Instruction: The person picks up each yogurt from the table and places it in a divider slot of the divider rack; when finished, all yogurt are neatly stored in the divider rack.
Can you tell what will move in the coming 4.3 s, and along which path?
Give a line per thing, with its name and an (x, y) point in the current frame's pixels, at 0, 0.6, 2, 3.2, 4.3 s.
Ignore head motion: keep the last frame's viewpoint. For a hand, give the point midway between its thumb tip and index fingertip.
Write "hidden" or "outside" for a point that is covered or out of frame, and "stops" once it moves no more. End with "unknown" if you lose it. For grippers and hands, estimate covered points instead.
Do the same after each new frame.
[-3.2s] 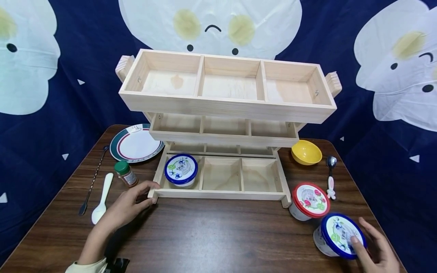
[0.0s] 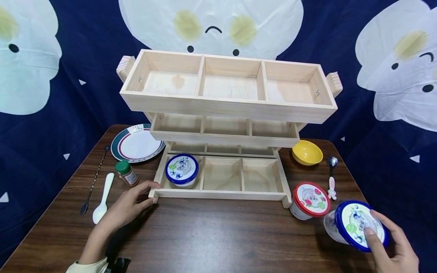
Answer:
blue-lidded yogurt cup: (356, 225) (346, 215) (310, 190) (290, 181) (269, 176)
right hand: (368, 220) (356, 210) (315, 182) (292, 172) (270, 167)

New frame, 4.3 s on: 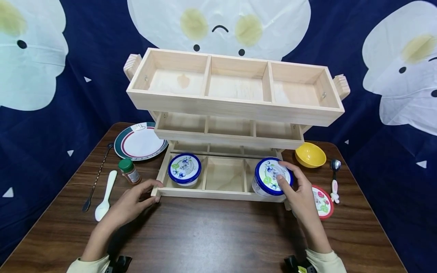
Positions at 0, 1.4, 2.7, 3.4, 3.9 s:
blue-lidded yogurt cup: (272, 177) (253, 172) (234, 169) (227, 169) (226, 170)
right hand: (273, 169) (252, 164) (232, 161) (225, 160) (223, 162)

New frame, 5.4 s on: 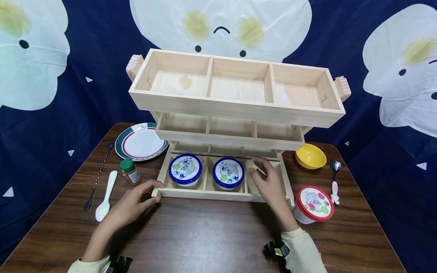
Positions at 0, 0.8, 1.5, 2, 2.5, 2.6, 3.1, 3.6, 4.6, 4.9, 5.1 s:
right hand: (246, 164) (266, 167) (281, 169) (289, 172) (301, 175) (303, 175) (312, 178) (323, 185) (328, 196) (325, 197) (325, 198)

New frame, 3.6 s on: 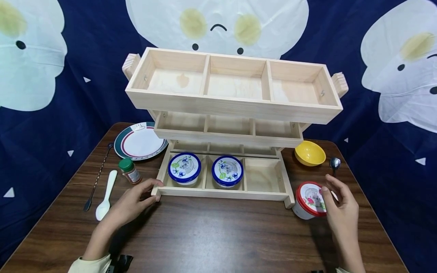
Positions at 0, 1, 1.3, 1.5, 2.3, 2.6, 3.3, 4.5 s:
red-lidded yogurt cup: (311, 200) (311, 200) (311, 200) (311, 200) (312, 199) (312, 199) (314, 198) (319, 182)
right hand: (322, 182) (327, 193) (325, 194) (324, 195) (320, 198) (320, 197) (321, 197) (329, 181)

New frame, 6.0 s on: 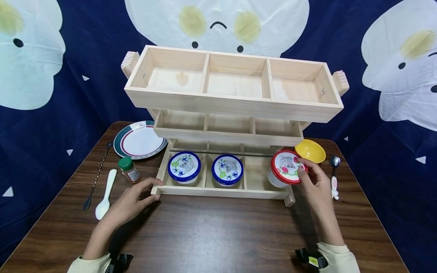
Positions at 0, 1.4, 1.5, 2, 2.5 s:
red-lidded yogurt cup: (287, 168) (267, 168) (266, 169) (264, 171) (264, 173)
right hand: (294, 164) (272, 163) (272, 163) (269, 166) (270, 167)

